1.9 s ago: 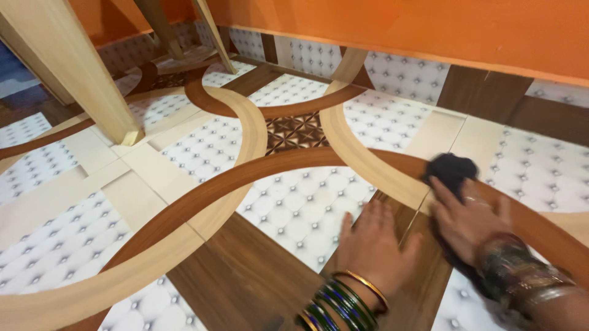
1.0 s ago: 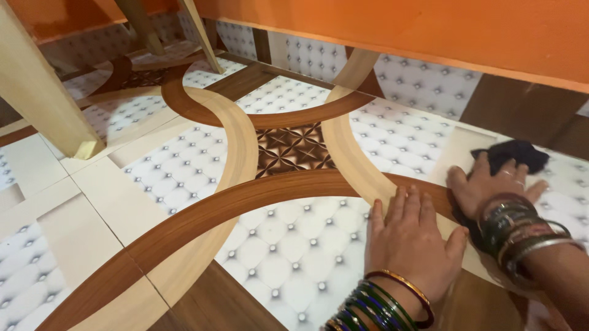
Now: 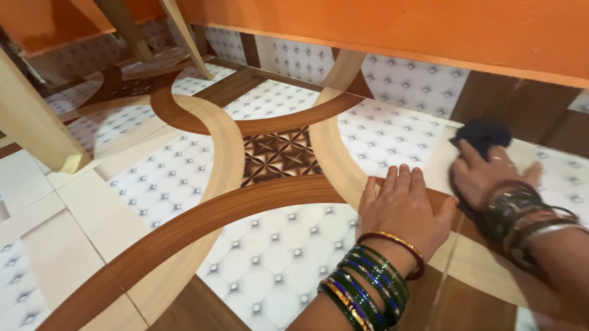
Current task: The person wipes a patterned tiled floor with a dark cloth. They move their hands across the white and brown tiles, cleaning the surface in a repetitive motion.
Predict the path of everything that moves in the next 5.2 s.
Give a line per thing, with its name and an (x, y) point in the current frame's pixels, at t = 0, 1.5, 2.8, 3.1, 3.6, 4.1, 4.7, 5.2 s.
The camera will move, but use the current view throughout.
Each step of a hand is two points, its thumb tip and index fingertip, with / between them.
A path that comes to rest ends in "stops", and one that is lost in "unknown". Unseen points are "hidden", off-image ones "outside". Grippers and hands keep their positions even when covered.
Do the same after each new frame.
dark cloth: (482, 137) (445, 126) (373, 191) (463, 201) (458, 232) (400, 245) (410, 240) (452, 258)
left hand: (454, 202)/(411, 168) (446, 222)/(399, 190) (416, 228)/(362, 192) (454, 263)/(397, 216) (461, 275)/(401, 231) (444, 293)/(388, 248) (410, 296)/(360, 250) (417, 292)/(367, 250)
right hand: (459, 168)/(464, 150) (414, 161)/(424, 137) (380, 274)/(364, 230) (455, 248)/(446, 211) (416, 304)/(428, 238) outside/(376, 270) (396, 298)/(398, 250) (410, 305)/(429, 259)

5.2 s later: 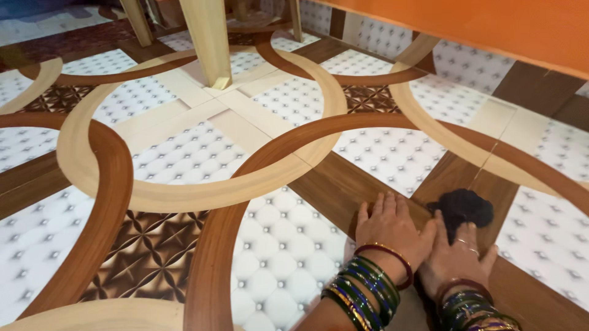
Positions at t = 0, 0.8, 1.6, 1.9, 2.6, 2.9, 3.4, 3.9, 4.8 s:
dark cloth: (462, 210) (377, 163) (372, 164) (430, 185) (389, 155) (365, 152) (246, 165) (224, 175) (234, 138)
left hand: (434, 220)/(394, 193) (362, 213)/(328, 187) (343, 211)/(309, 187) (386, 220)/(352, 191) (328, 232)/(296, 209) (330, 219)/(299, 198) (269, 213)/(236, 191) (234, 201)/(207, 186) (229, 173)/(197, 155)
right hand: (421, 244)/(441, 211) (367, 205)/(364, 175) (356, 194)/(363, 172) (411, 214)/(421, 191) (355, 182)/(375, 160) (334, 181)/(351, 157) (244, 218)/(239, 183) (241, 230)/(228, 196) (224, 181)/(226, 152)

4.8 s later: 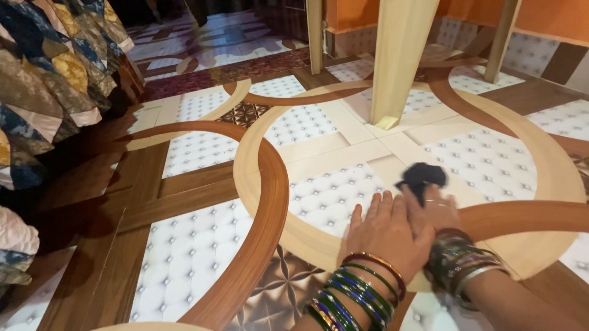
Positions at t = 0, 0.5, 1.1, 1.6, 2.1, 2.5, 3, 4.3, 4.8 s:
dark cloth: (423, 177) (341, 210) (432, 165) (562, 171) (510, 200) (470, 208) (489, 217) (366, 181) (365, 193)
left hand: (432, 225)/(395, 190) (432, 227)/(397, 195) (458, 221)/(427, 191) (493, 227)/(457, 199) (474, 226)/(443, 197) (465, 219)/(433, 193) (452, 216)/(417, 195) (379, 199)/(355, 181) (383, 206)/(360, 187)
right hand: (397, 219)/(406, 189) (360, 266)/(358, 226) (427, 207)/(422, 192) (534, 190)/(545, 174) (477, 227)/(490, 203) (455, 248)/(457, 221) (466, 254)/(472, 226) (348, 238)/(356, 200) (351, 248)/(353, 217)

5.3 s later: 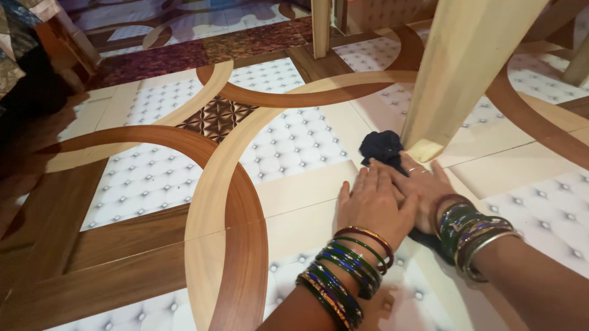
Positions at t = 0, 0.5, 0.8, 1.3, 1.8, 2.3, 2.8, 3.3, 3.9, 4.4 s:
dark cloth: (381, 148) (456, 164) (545, 186) (445, 204) (575, 171) outside outside (550, 172) outside outside
left hand: (413, 194)/(380, 164) (500, 224)/(456, 182) (541, 241)/(492, 194) (455, 223)/(417, 186) (536, 246)/(486, 201) (559, 277)/(510, 223) (543, 249)/(494, 200) outside/(530, 201) outside/(556, 212) outside/(556, 226)
right hand: (383, 201)/(373, 163) (472, 220)/(459, 195) (545, 236)/(536, 200) (430, 259)/(420, 218) (555, 195)/(545, 169) outside (521, 192)/(548, 170) (542, 221)/(528, 182) outside outside

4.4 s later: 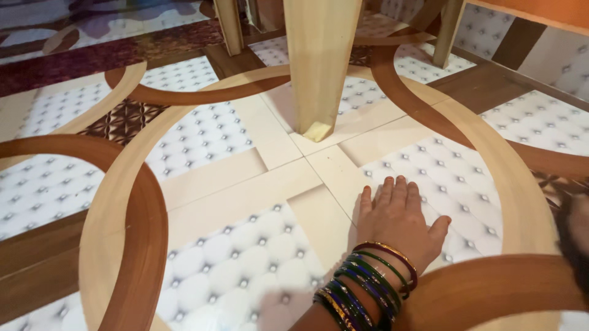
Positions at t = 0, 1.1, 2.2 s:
dark cloth: (572, 234) (366, 168) outside
left hand: (444, 219)/(407, 182) (351, 243)/(318, 210) outside
right hand: (545, 194)/(561, 183) (345, 218)/(349, 179) outside

